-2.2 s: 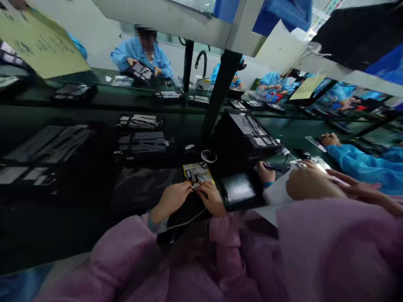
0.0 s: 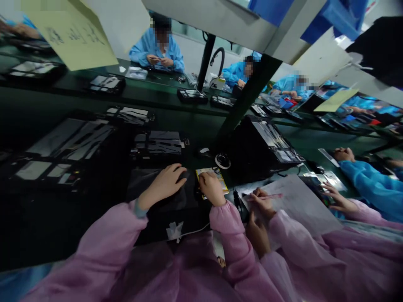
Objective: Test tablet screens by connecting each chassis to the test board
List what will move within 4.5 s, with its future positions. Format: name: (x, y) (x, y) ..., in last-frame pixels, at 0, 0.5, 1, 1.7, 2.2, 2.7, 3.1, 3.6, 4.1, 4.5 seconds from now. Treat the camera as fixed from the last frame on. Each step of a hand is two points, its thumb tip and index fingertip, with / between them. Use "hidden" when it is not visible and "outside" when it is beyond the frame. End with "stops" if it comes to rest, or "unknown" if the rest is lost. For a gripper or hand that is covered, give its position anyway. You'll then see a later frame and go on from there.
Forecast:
black tablet chassis with screen: (162, 190) (161, 188) (157, 196) (139, 207) (144, 102) (157, 108) (144, 118) stops
black tablet chassis with screen: (159, 143) (159, 143) (159, 143) (159, 143) (159, 143) (159, 143) (160, 141) (159, 152) (145, 199) (147, 199)
left hand: (182, 179)/(183, 172) (125, 195)/(117, 182) (115, 213)/(124, 207) (127, 203)/(128, 201) (143, 153)/(141, 144) (145, 155)/(141, 145) (142, 156)/(140, 147) (137, 173)/(136, 162) (117, 226)/(117, 210) (117, 226)/(119, 212)
right hand: (202, 178)/(200, 178) (194, 182)/(198, 168) (201, 202)/(190, 190) (189, 199)/(190, 188) (205, 135)/(209, 127) (193, 112)/(196, 111) (186, 139)/(187, 138) (196, 151)/(196, 144) (170, 199)/(167, 186) (171, 197)/(167, 198)

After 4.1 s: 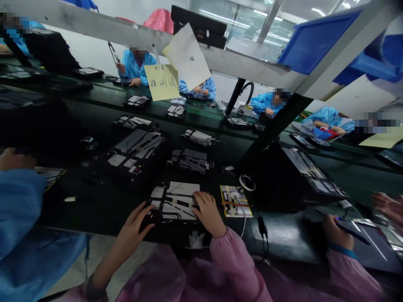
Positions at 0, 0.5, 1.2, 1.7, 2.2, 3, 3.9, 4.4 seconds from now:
black tablet chassis with screen: (176, 202) (177, 203) (179, 199) (194, 195) (186, 204) (178, 209) (173, 204) (173, 204)
left hand: (150, 222)/(151, 208) (149, 222)/(152, 211) (150, 213)/(155, 207) (164, 181)/(162, 174) (161, 190)/(156, 178) (153, 227)/(157, 206) (222, 199)/(222, 200) (218, 202)/(219, 203)
right hand: (195, 209)/(194, 196) (196, 208)/(192, 207) (212, 202)/(209, 206) (240, 198)/(231, 197) (218, 204)/(215, 198) (212, 205)/(209, 200) (236, 200)/(235, 197) (230, 205)/(224, 201)

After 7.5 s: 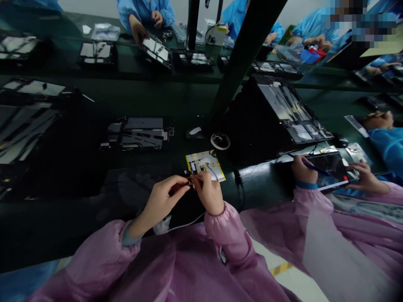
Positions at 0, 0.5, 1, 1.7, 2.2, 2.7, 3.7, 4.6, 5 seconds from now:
left hand: (188, 187)/(188, 186) (187, 185)/(186, 196) (184, 188)/(185, 190) (188, 188)/(190, 189) (188, 190)/(187, 190) (189, 189)/(190, 192) stops
right hand: (194, 178)/(195, 176) (184, 185)/(182, 163) (189, 188)/(187, 190) (195, 185)/(193, 188) (194, 186)/(192, 189) (195, 188)/(191, 191) (196, 188)/(192, 190) stops

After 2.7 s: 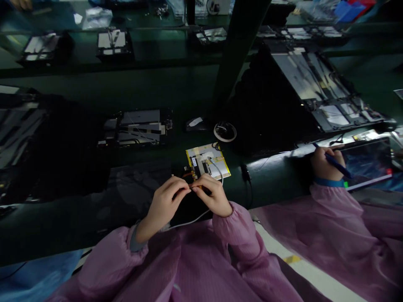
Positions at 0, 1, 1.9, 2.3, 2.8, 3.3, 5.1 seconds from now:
left hand: (187, 188)/(188, 191) (188, 187)/(187, 191) (188, 188)/(190, 193) (190, 189)/(191, 192) (188, 193)/(191, 196) (128, 205)/(126, 184) unknown
right hand: (193, 187)/(190, 190) (195, 187)/(190, 189) (194, 189)/(191, 190) (195, 190)/(193, 191) (206, 159)/(203, 153) (209, 157)/(206, 150) (194, 205)/(194, 195)

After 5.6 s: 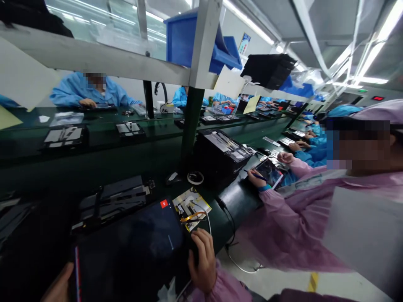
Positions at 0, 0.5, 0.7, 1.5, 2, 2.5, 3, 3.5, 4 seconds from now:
black tablet chassis with screen: (131, 256) (139, 248) (140, 245) (139, 240) (139, 241) (139, 235) (140, 235) stops
right hand: (195, 251)/(190, 236) (196, 247)/(192, 235) (195, 245)/(191, 234) (192, 244)/(188, 234) (186, 252)/(180, 237) (171, 265)/(161, 253) (162, 244)/(153, 229) (156, 241)/(147, 225) (150, 274)/(139, 263)

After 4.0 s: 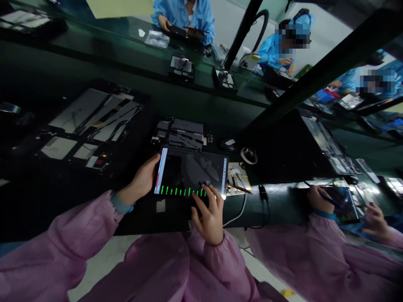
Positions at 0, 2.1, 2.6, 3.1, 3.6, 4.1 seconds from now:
black tablet chassis with screen: (191, 174) hidden hidden (182, 175) (189, 173) (188, 173)
right hand: (196, 208)/(192, 196) (233, 181)/(228, 182) (229, 180)/(225, 181) stops

